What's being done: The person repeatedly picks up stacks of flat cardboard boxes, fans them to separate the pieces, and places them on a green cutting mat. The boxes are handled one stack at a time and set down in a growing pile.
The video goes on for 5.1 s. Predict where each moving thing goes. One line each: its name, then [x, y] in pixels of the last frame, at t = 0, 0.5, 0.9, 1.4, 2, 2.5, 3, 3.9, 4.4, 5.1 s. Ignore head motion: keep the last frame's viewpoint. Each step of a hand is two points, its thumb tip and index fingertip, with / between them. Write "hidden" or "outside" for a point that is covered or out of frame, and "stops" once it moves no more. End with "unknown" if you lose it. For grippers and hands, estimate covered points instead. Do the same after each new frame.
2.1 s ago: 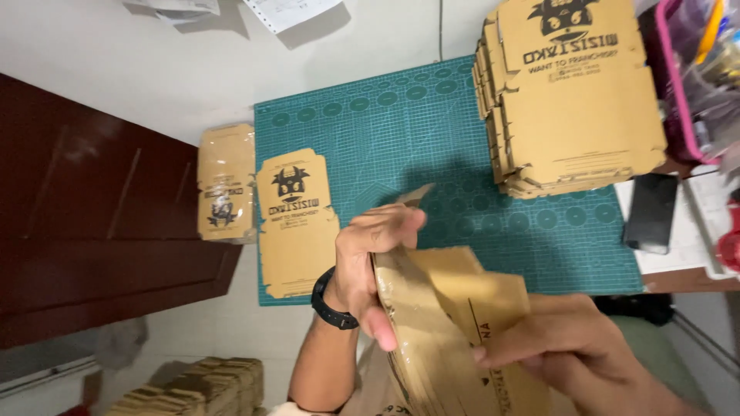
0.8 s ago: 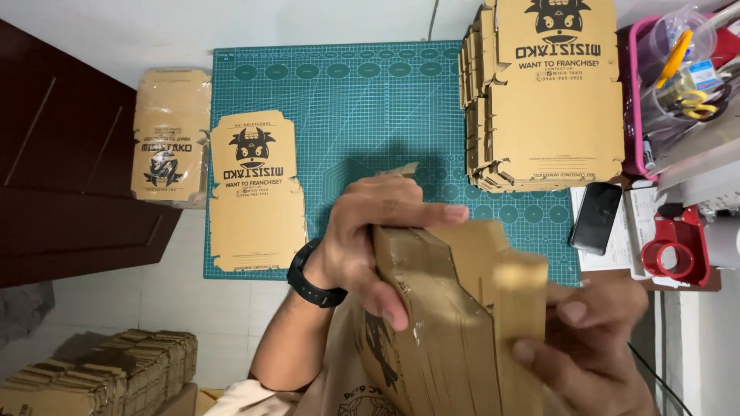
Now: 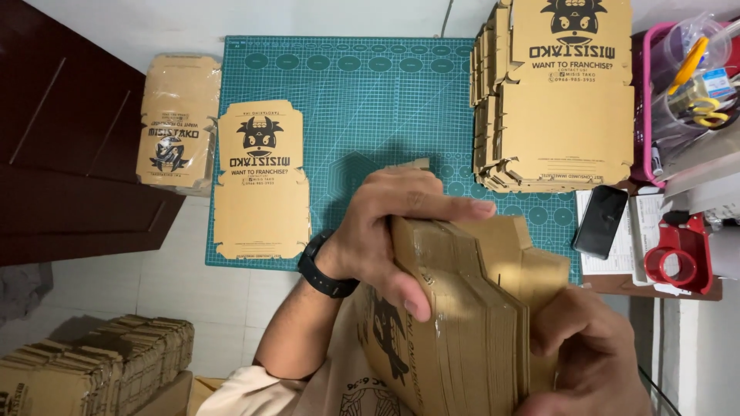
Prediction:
left hand: [422, 317]/[481, 213] [420, 319]/[481, 213] [425, 316]/[484, 211] [426, 309]/[484, 203] [427, 306]/[483, 196] [428, 308]/[483, 198] [429, 312]/[484, 200] [432, 308]/[485, 199] [432, 305]/[484, 195] [433, 300]/[482, 191]
right hand: [531, 414]/[552, 357] [531, 384]/[562, 337] [503, 403]/[543, 358] [525, 408]/[544, 348] [531, 402]/[520, 354] [503, 403]/[533, 356] [494, 408]/[525, 364] [510, 400]/[516, 359] [506, 411]/[525, 356] [486, 403]/[516, 357]

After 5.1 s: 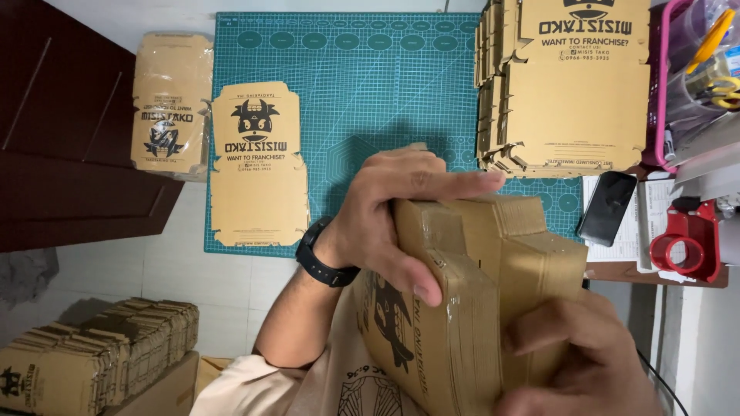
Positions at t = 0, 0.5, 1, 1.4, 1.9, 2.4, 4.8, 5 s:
stack of flat printed cardboard boxes: [474, 310] [473, 309] [474, 309] [474, 310] [473, 306] [470, 305] hidden [514, 269]
left hand: [434, 302]/[488, 185] [431, 307]/[488, 186] [438, 306]/[489, 180] [435, 304]/[486, 179] [440, 298]/[488, 173] [438, 295]/[486, 171] [313, 128]/[305, 135] [378, 166]/[397, 168]
right hand: [487, 405]/[520, 357] [511, 393]/[527, 352] [489, 407]/[518, 356] [486, 400]/[523, 359] [485, 405]/[511, 360] [476, 394]/[509, 362] unknown

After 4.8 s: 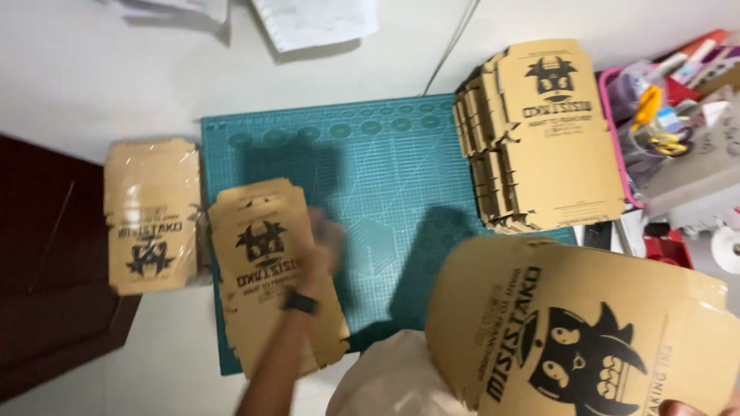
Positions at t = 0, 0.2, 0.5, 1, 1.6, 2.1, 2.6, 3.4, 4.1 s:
stack of flat printed cardboard boxes: hidden [560, 327] [548, 306] [591, 206] [555, 149] [556, 146] [565, 139] [582, 135] [582, 135]
left hand: [321, 216]/[313, 223] [420, 257]/[429, 250] [430, 264]/[437, 250] [553, 288]/[538, 268] [583, 220]/[569, 219] [557, 241]/[520, 209] [554, 229]/[534, 177] [357, 358]/[330, 371] [296, 344]/[290, 354]

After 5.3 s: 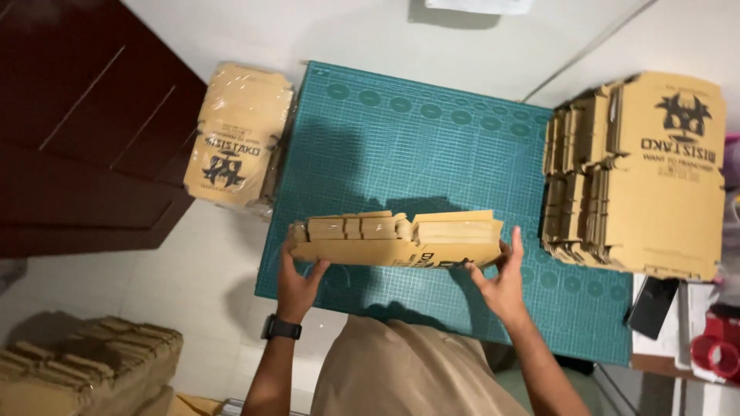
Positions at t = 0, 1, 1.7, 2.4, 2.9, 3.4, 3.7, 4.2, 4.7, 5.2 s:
stack of flat printed cardboard boxes with tape: [397, 239] [390, 237] [394, 227] [443, 331] [549, 377] outside outside outside outside outside
left hand: [334, 260]/[294, 233] [323, 256]/[298, 233] [329, 208]/[321, 199] [331, 256]/[356, 239] [419, 295]/[439, 296] [715, 412]/[639, 302] outside/[603, 357] outside/[638, 352] outside/[640, 327] outside/[639, 322]
right hand: [465, 268]/[519, 230] [475, 254]/[495, 225] [489, 224]/[486, 215] [560, 337]/[509, 303] outside/[637, 376] outside/[670, 414] outside outside outside outside

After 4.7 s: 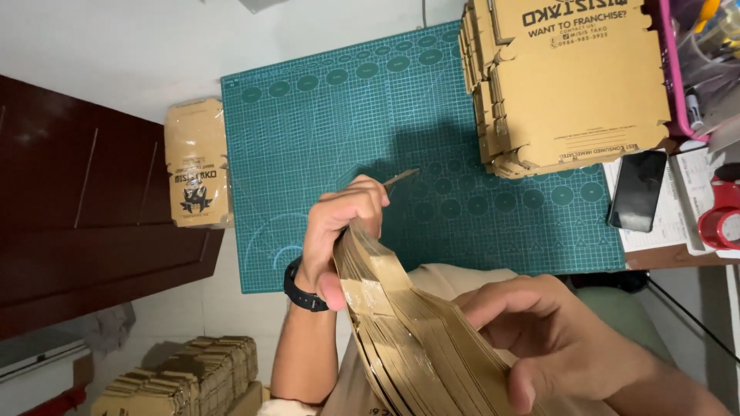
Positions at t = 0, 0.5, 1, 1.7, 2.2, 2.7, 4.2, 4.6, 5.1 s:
stack of flat printed cardboard boxes with tape: [414, 329] [416, 321] [429, 326] [434, 332] stops
right hand: [522, 391]/[459, 337] [511, 366]/[466, 297] outside/[496, 353] outside/[503, 358] outside/[516, 354] outside/[532, 348] [523, 368]/[528, 353] outside/[521, 368] outside/[524, 368]

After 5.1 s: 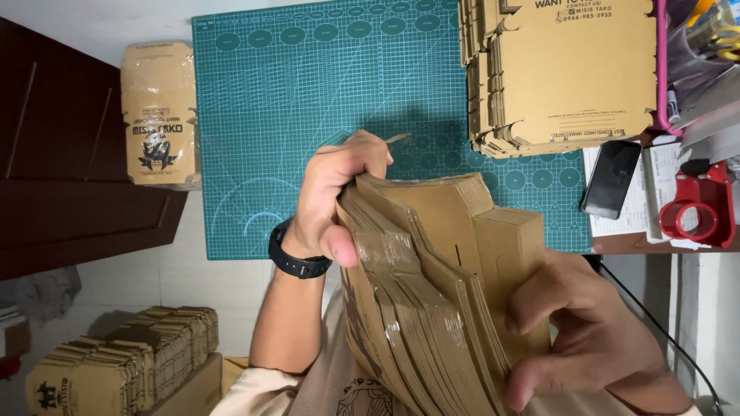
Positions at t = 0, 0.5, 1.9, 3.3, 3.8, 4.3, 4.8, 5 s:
stack of flat printed cardboard boxes with tape: [442, 295] [441, 295] [446, 297] [429, 305] [423, 302] stops
left hand: [341, 256]/[357, 196] [342, 255]/[362, 197] [348, 257]/[363, 205] [343, 265]/[368, 212] [344, 259]/[370, 211] [334, 260]/[363, 209] [330, 266]/[363, 209] [326, 270]/[363, 211]
right hand: [515, 392]/[525, 333] [502, 404]/[511, 338] [482, 379]/[522, 345] [497, 386]/[446, 314] [479, 370]/[444, 314] [481, 354]/[451, 294] [488, 317]/[461, 285] [467, 346]/[443, 310]

